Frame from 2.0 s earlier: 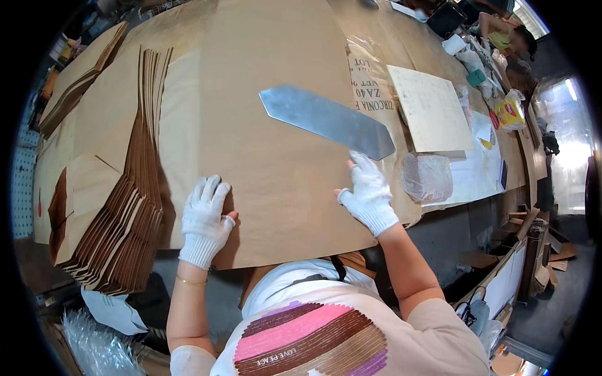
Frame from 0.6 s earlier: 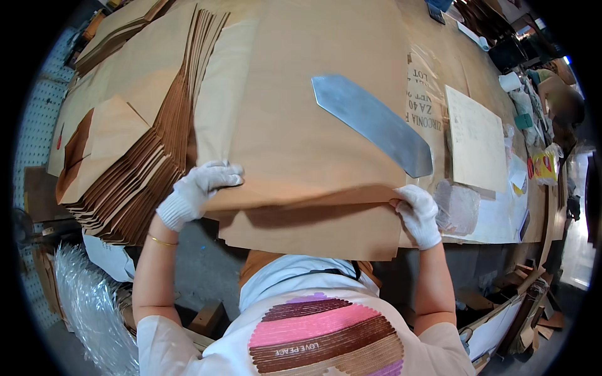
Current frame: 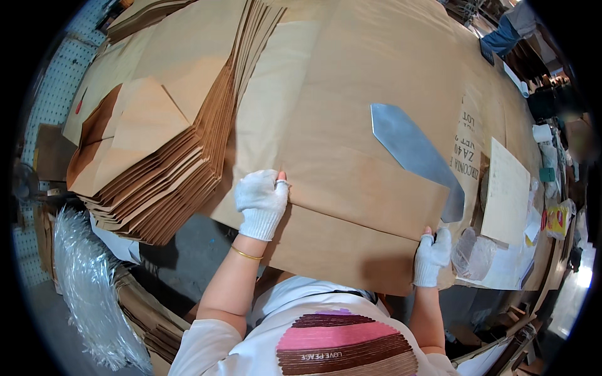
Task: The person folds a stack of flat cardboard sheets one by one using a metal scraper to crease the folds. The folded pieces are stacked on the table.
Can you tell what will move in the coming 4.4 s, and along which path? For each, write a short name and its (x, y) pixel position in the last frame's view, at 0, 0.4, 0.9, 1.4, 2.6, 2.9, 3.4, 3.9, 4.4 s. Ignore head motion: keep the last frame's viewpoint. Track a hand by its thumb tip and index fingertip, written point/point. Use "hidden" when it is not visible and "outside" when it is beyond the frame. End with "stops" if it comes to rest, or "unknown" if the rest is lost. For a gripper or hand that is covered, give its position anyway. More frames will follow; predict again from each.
brown kraft paper bag sheet: (367, 127) (371, 133) (372, 140) (376, 135) (369, 162) (367, 158) (361, 163) (361, 162) (364, 166)
left hand: (285, 175)/(275, 185) (281, 170)/(272, 178) (331, 214)/(335, 166) (345, 178)/(339, 143) (323, 263)/(335, 249) (377, 254)/(391, 244) (366, 197)/(378, 166) (298, 179)/(320, 159) (312, 226)/(314, 181)
right hand: (428, 229)/(434, 232) (395, 222)/(410, 190) (382, 217)/(405, 180) (407, 237)/(423, 213) (448, 260)/(424, 227) (455, 249)/(432, 216) (385, 242)/(405, 209) (376, 241)/(398, 209) (371, 209)/(390, 176)

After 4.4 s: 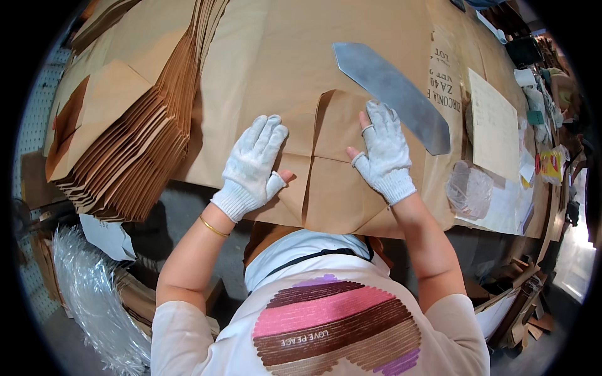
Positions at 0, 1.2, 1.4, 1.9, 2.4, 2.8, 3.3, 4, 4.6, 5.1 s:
pointed metal scraper plate: (393, 92) (330, 163) (324, 161) (323, 159) (328, 161) (329, 157) (334, 136) (332, 160) (391, 76) (423, 100)
brown kraft paper bag sheet: (339, 113) (337, 92) (337, 91) (337, 91) (337, 91) (339, 86) (343, 85) (341, 80) (331, 76) (104, 51)
left hand: (289, 174)/(283, 125) (272, 186)/(260, 152) (281, 195)/(285, 165) (272, 194)/(279, 159) (268, 201)/(282, 167) (274, 190)/(288, 172) (300, 160)/(283, 112) (327, 182)/(337, 144) (241, 148)/(238, 145) unknown
right hand: (350, 150)/(364, 113) (381, 150)/(388, 148) (372, 144)/(380, 142) (351, 159)/(356, 143) (329, 187)/(339, 147) (378, 191)/(368, 186) (375, 170)/(399, 144) (346, 184)/(352, 143) (402, 142)/(413, 125) (172, 45)/(175, 31)

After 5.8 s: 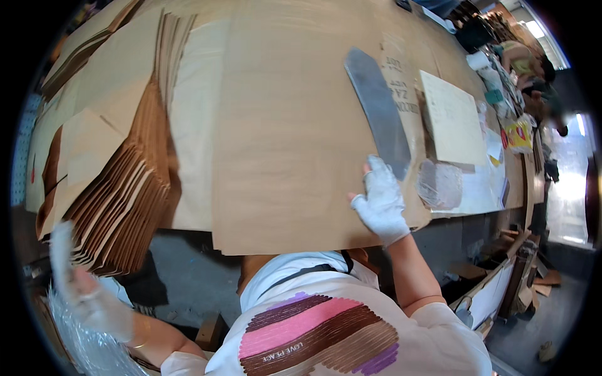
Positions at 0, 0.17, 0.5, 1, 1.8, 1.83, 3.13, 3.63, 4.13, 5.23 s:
brown kraft paper bag sheet: (293, 127) (293, 127) (302, 128) (299, 128) (299, 109) (296, 105) (304, 99) (304, 105) (307, 99) (304, 122)
left hand: (82, 252)/(69, 221) (229, 197)/(231, 170) (246, 184)/(249, 157) (245, 183)/(248, 157) (215, 201)/(221, 187) (215, 196)/(216, 187) (288, 178)/(290, 141) (279, 164)/(267, 118) (287, 191)/(272, 137) (331, 218)/(339, 205)
right hand: (352, 197)/(365, 168) (376, 192)/(392, 171) (376, 180)/(389, 175) (379, 180)/(389, 173) (382, 183)/(382, 176) (382, 181)/(382, 175) (304, 174)/(305, 135) (361, 177)/(370, 141) (325, 207)/(327, 162) (415, 180)/(376, 158)

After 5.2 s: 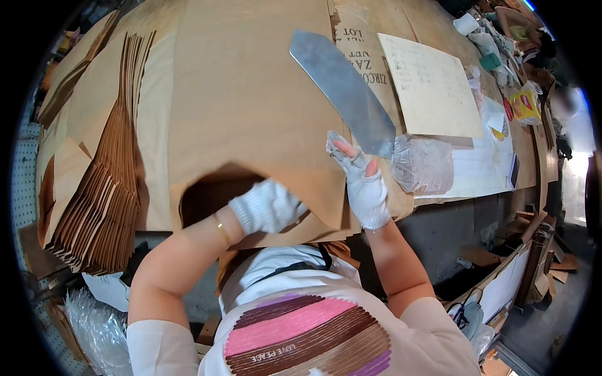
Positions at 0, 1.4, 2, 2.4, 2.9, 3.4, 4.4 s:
pointed metal scraper plate: (343, 90) (343, 90) (343, 90) (343, 90) (343, 90) (271, 128) (244, 178)
brown kraft paper bag sheet: (256, 115) (245, 128) (250, 128) (249, 131) (245, 134) (250, 112) (245, 119)
left hand: (295, 211)/(305, 196) (199, 192)/(196, 159) (207, 199)/(193, 160) (219, 201)/(203, 163) (221, 201)/(208, 164) (242, 170)/(224, 137) (211, 221)/(206, 192)
right hand: (375, 160)/(333, 140) (274, 166)/(277, 123) (218, 200)/(219, 194) (229, 129)/(234, 116) (279, 109)/(290, 87) (331, 115)/(335, 112) (273, 156)/(278, 144)

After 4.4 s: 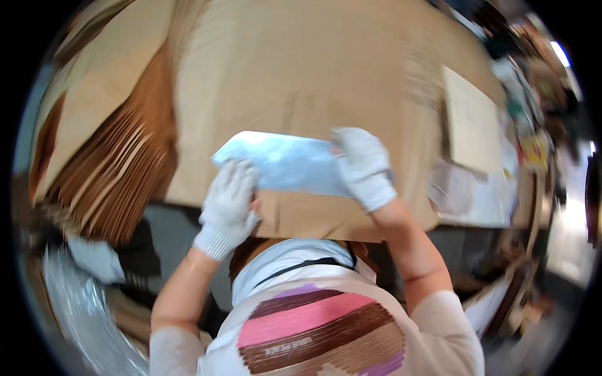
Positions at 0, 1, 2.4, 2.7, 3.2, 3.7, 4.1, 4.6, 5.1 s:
pointed metal scraper plate: (299, 164) (300, 163) (360, 98) (373, 96) stops
brown kraft paper bag sheet: (309, 105) (310, 92) (316, 84) (298, 91) (91, 64) (116, 61) stops
left hand: (247, 203)/(252, 171) (258, 185)/(254, 181) (227, 156)/(220, 151) (210, 151)/(209, 149) (32, 133)/(33, 132) (37, 210)/(28, 194) (248, 162)/(252, 134) (241, 159)/(245, 133) (196, 171)/(221, 149)
right hand: (330, 150)/(336, 139) (352, 192)/(356, 183) (388, 125)/(404, 118) (373, 173)/(381, 169) (139, 76)/(138, 70) (313, 181)/(320, 146) (378, 180)/(398, 167) (383, 177)/(393, 169) (393, 180)/(395, 174)

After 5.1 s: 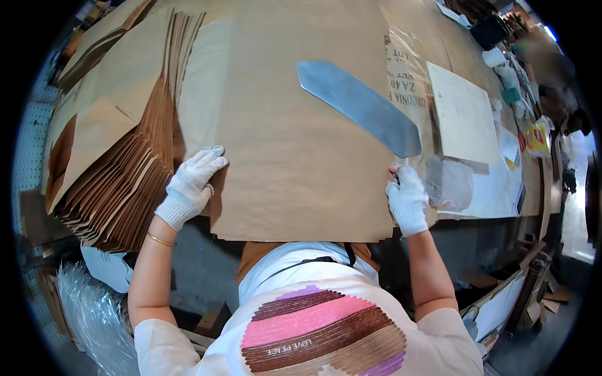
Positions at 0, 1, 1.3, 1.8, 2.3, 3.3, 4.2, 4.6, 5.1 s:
brown kraft paper bag sheet: (303, 118) (305, 94) (306, 91) (307, 86) (307, 90) (303, 93) (303, 120) (301, 121) (304, 125)
left hand: (201, 184)/(222, 163) (224, 158)/(218, 167) (226, 149)/(220, 161) (225, 142)/(218, 157) (227, 142)/(215, 146) (275, 161)/(259, 114) (298, 223)/(305, 210) (346, 196)/(356, 183) (314, 135)/(312, 106)
right hand: (387, 181)/(390, 175) (379, 160)/(382, 160) (383, 164)/(393, 165) (383, 160)/(392, 160) (330, 162)/(335, 128) (330, 194)/(335, 152) (415, 183)/(379, 160) (379, 172)/(368, 148) (340, 188)/(349, 149)

